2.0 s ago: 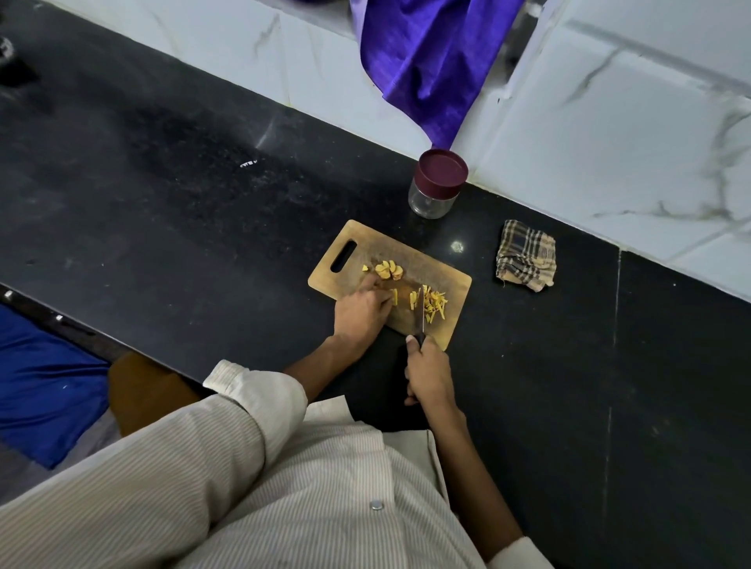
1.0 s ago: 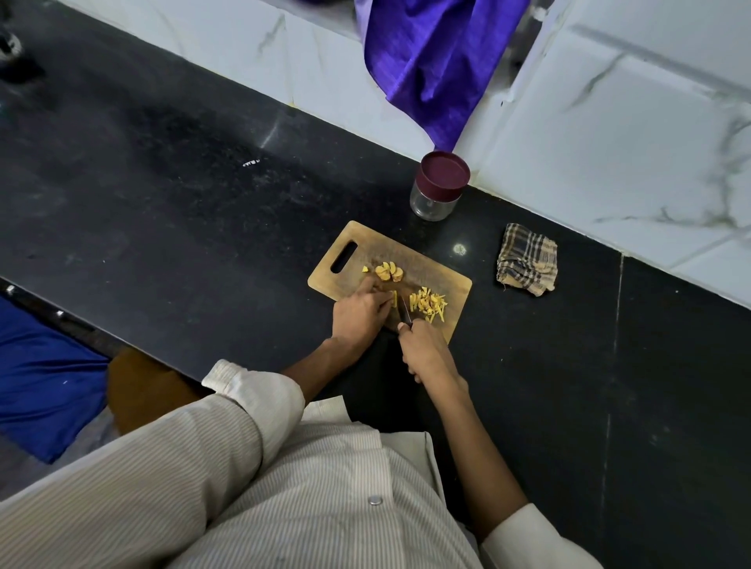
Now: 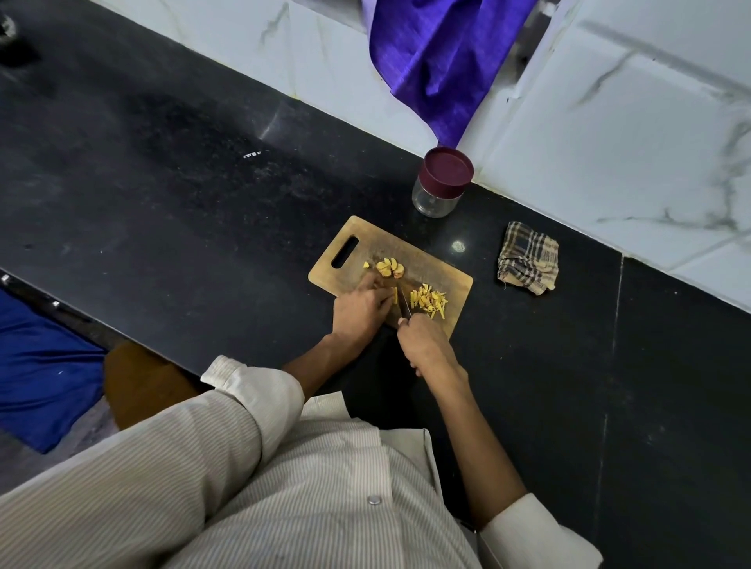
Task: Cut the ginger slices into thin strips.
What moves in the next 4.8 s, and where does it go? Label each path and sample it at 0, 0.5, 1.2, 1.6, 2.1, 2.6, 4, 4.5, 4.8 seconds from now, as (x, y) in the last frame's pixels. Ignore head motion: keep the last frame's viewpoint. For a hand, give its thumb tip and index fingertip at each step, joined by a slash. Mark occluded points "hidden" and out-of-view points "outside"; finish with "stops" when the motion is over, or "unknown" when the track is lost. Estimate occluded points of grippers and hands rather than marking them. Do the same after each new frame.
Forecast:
right hand: (401, 318)/(402, 333) (399, 340)/(402, 342) (400, 326)/(402, 339) (401, 323)/(403, 333) (405, 325)/(408, 337) (392, 324)/(395, 337) (393, 330)/(399, 338) (393, 322)/(396, 335) (397, 324)/(399, 334)

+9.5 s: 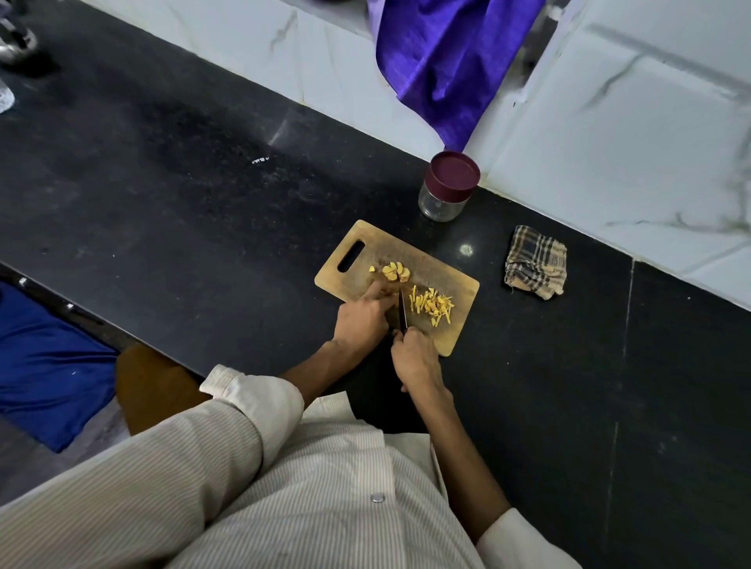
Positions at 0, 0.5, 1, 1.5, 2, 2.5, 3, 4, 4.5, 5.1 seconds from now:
left hand: (386, 311)/(396, 296) (389, 307)/(392, 297) (393, 320)/(393, 296) (379, 311)/(393, 296) (385, 321)/(393, 297) (384, 324)/(392, 298) (379, 320)/(393, 294) (372, 311)/(378, 292) stops
right hand: (396, 331)/(396, 341) (396, 336)/(397, 344) (397, 339)/(405, 341) (397, 334)/(400, 350) (394, 334)/(394, 348) (396, 338)/(399, 342) (399, 352)/(404, 357) (389, 336)/(392, 348) (401, 334)/(406, 345) (401, 333)/(405, 344)

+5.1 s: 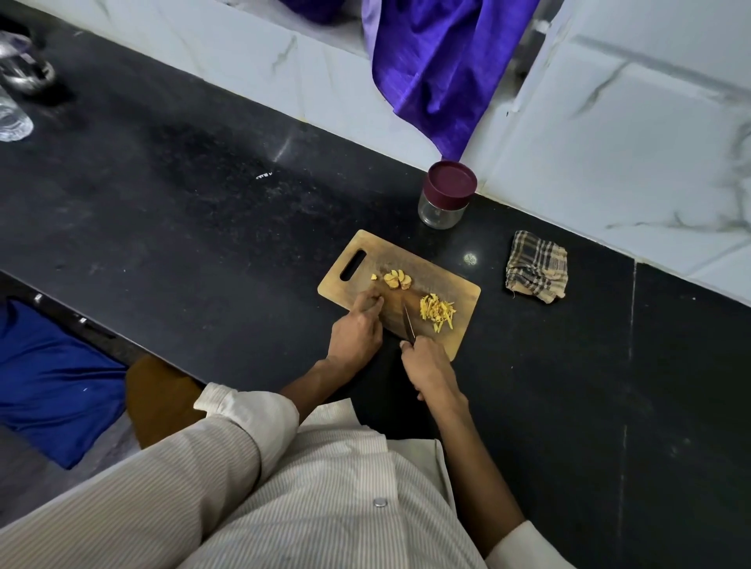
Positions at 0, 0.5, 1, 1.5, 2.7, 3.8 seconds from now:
left hand: (376, 318)/(380, 299) (383, 289)/(383, 281) (389, 275)/(386, 270) (388, 276)/(385, 274) (383, 284)/(386, 277) (390, 275)/(394, 272)

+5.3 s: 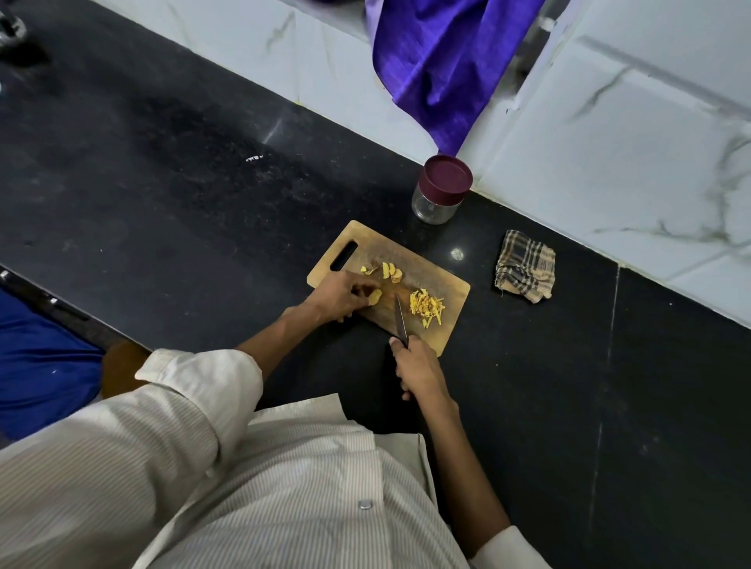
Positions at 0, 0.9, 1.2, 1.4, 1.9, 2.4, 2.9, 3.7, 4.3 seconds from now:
small kitchen knife: (400, 320) (398, 311) (401, 308) (400, 306) (398, 303) (393, 315) (392, 306) (412, 318) (405, 331)
left hand: (368, 297)/(381, 282) (380, 303)/(383, 282) stops
right hand: (393, 337)/(397, 350) (397, 322)/(398, 339) (400, 317)/(401, 335) (400, 317)/(400, 335) (405, 312)/(402, 332) (391, 333)/(397, 339) (392, 323)/(398, 327) (401, 333)/(405, 342) (397, 347)/(399, 359)

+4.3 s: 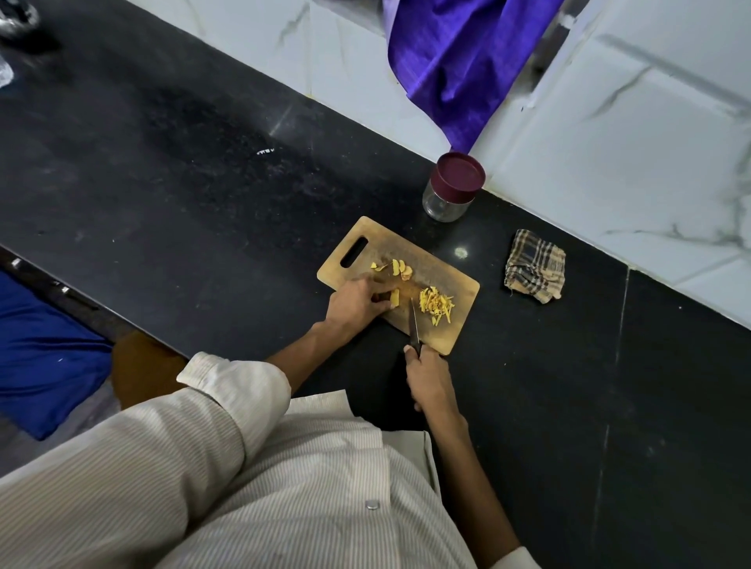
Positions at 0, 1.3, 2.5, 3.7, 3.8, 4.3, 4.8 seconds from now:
small kitchen knife: (414, 328) (409, 316) (401, 312) (402, 313) (412, 313) (420, 318) (402, 314)
right hand: (406, 344)/(407, 357) (405, 332)/(405, 343) (397, 332)/(405, 337) (400, 335)/(406, 341) (401, 331)/(407, 340) (410, 333)/(412, 344) (394, 331)/(398, 342)

